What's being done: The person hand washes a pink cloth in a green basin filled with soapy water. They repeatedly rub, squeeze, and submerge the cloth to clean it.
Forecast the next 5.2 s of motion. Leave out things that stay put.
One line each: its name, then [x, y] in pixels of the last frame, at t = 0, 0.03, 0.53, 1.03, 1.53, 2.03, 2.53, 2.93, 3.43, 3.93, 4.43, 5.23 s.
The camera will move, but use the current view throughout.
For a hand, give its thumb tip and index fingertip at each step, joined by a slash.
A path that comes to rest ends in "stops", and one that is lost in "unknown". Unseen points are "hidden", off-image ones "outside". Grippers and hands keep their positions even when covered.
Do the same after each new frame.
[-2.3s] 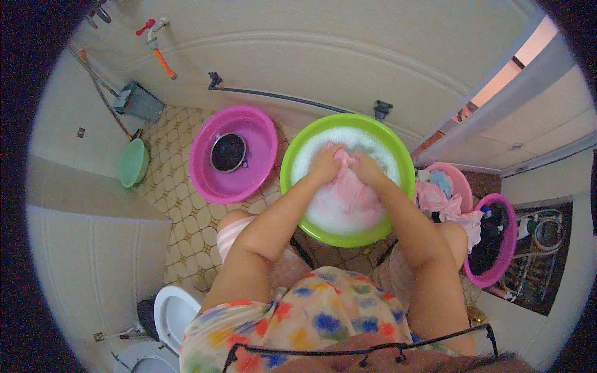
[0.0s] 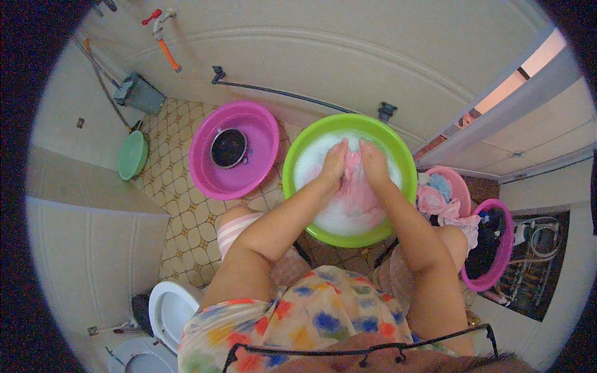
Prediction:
pink cloth: [354, 186] [355, 187] [352, 186] [348, 201] [350, 187] [346, 197] [360, 187] [356, 188] [347, 193] [357, 184] [366, 182] [351, 181]
left hand: [348, 147]/[355, 150] [346, 148]/[350, 149] [344, 147]/[351, 146] [345, 145]/[359, 156] [344, 152]/[346, 150] [345, 146]/[352, 147] [351, 142]/[361, 149] [337, 148]/[342, 142] [344, 145]/[356, 149] [340, 145]/[346, 145] [356, 164]/[364, 164] [343, 162]/[345, 145]
right hand: [360, 146]/[363, 150] [361, 145]/[364, 149] [352, 155]/[351, 154] [345, 164]/[348, 167] [355, 165]/[360, 163] [337, 167]/[337, 167] [365, 147]/[363, 151] [359, 163]/[364, 162] [334, 177]/[333, 176] [371, 146]/[367, 151] [383, 143]/[375, 151] [357, 162]/[359, 153]

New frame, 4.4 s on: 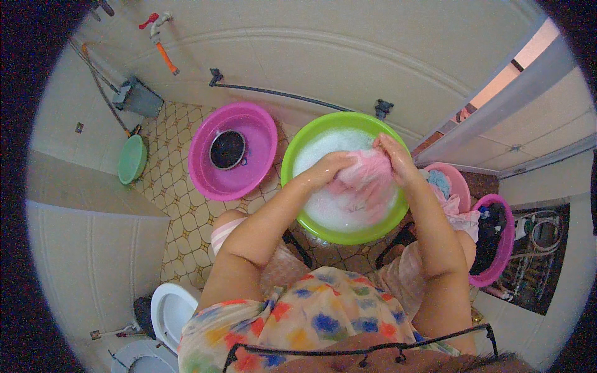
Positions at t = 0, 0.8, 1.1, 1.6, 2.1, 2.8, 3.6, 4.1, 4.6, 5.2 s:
pink cloth: [364, 178] [350, 179] [350, 183] [343, 190] [351, 181] [345, 190] [355, 183] [346, 193] [349, 191] [354, 190]
left hand: [353, 160]/[362, 161] [342, 160]/[343, 143] [348, 152]/[354, 148] [347, 146]/[355, 152] [340, 151]/[345, 149] [346, 149]/[358, 156] [340, 145]/[349, 143] [348, 147]/[363, 157] [345, 170]/[341, 170] [345, 180]/[350, 173]
right hand: [380, 140]/[373, 148] [355, 160]/[357, 150] [359, 155]/[360, 149] [337, 172]/[340, 168] [355, 161]/[358, 160] [338, 171]/[341, 172] [357, 157]/[359, 151] [339, 168]/[344, 170] [355, 180]/[360, 183] [364, 175]/[372, 174]

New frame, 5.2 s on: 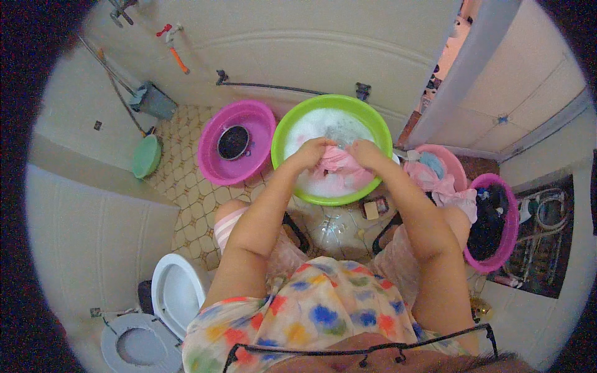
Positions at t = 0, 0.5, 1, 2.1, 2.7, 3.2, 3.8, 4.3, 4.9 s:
pink cloth: [340, 164] [344, 157] [343, 150] [338, 151] [334, 162] [341, 157] [334, 163] [328, 165] [344, 157]
left hand: [330, 154]/[336, 150] [335, 145]/[337, 140] [326, 135]/[327, 125] [323, 133]/[322, 125] [329, 126]/[340, 132] [333, 125]/[345, 130] [321, 144]/[325, 138] [330, 120]/[338, 123] [337, 128]/[349, 128]
right hand: [347, 149]/[356, 150] [355, 144]/[356, 138] [365, 143]/[368, 134] [344, 125]/[347, 122] [328, 138]/[332, 134] [342, 126]/[346, 132] [337, 148]/[343, 143] [320, 142]/[326, 142] [333, 121]/[339, 127]

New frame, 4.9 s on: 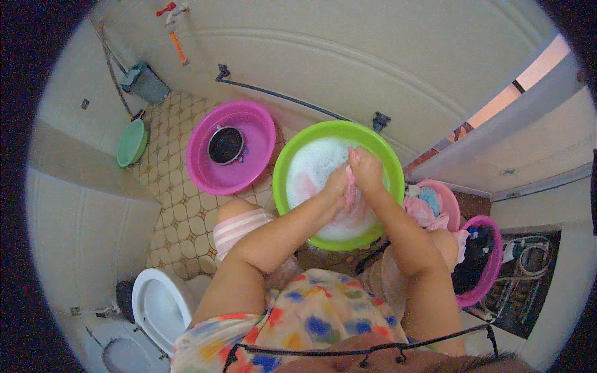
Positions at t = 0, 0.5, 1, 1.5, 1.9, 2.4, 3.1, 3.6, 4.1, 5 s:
pink cloth: [350, 193] [337, 204] [340, 183] [339, 191] [351, 192] [350, 191] [333, 205] [348, 177] [356, 185] [341, 185]
left hand: [347, 159]/[359, 161] [342, 157]/[354, 161] [329, 147]/[336, 153] [335, 156]/[334, 159] [349, 154]/[361, 158] [350, 153]/[364, 157] [346, 157]/[356, 165] [328, 141]/[335, 145] [351, 168]/[351, 166] [334, 160]/[332, 150]
right hand: [345, 153]/[350, 159] [339, 159]/[344, 163] [356, 149]/[360, 157] [348, 159]/[349, 160] [345, 156]/[351, 159] [350, 153]/[353, 155] [329, 169]/[336, 167] [376, 146]/[368, 151] [379, 152]/[369, 157] [347, 170]/[348, 166]

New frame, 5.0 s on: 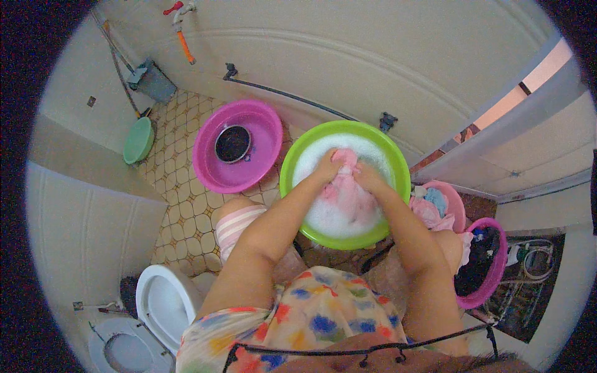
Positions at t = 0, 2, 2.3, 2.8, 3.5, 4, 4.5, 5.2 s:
pink cloth: [347, 186] [342, 194] [337, 195] [329, 195] [355, 189] [347, 193] [346, 201] [347, 191]
left hand: [340, 160]/[338, 150] [337, 163]/[338, 163] [342, 151]/[351, 159] [342, 152]/[352, 158] [348, 152]/[360, 158] [337, 157]/[342, 152] [351, 150]/[362, 156] [344, 156]/[343, 150]
right hand: [353, 171]/[354, 166] [355, 170]/[359, 168] [337, 173]/[338, 169] [332, 177]/[336, 179] [361, 151]/[365, 157] [354, 161]/[358, 161] [348, 165]/[353, 165] [354, 159]/[355, 155]

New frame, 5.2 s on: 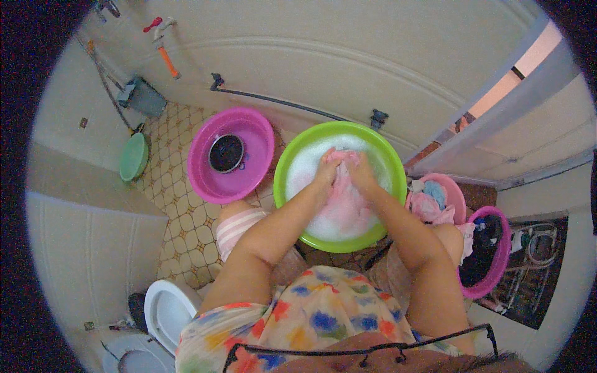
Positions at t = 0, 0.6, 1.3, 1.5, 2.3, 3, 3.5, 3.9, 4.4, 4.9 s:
pink cloth: [344, 191] [345, 192] [344, 187] [339, 177] [341, 186] [340, 186] [339, 190] [338, 203] [350, 176] [343, 180]
left hand: [338, 156]/[337, 150] [342, 153]/[353, 157] [334, 156]/[339, 153] [317, 140]/[322, 139] [336, 152]/[343, 148] [331, 153]/[336, 152] [336, 154]/[339, 154] [346, 156]/[355, 160] [319, 137]/[333, 142] [334, 153]/[345, 146]
right hand: [349, 159]/[349, 154] [351, 163]/[352, 160] [362, 162]/[357, 175] [365, 161]/[356, 170] [341, 160]/[345, 153] [345, 155]/[348, 153] [338, 164]/[340, 159] [338, 169]/[340, 166] [383, 144]/[374, 143] [364, 177]/[362, 168]

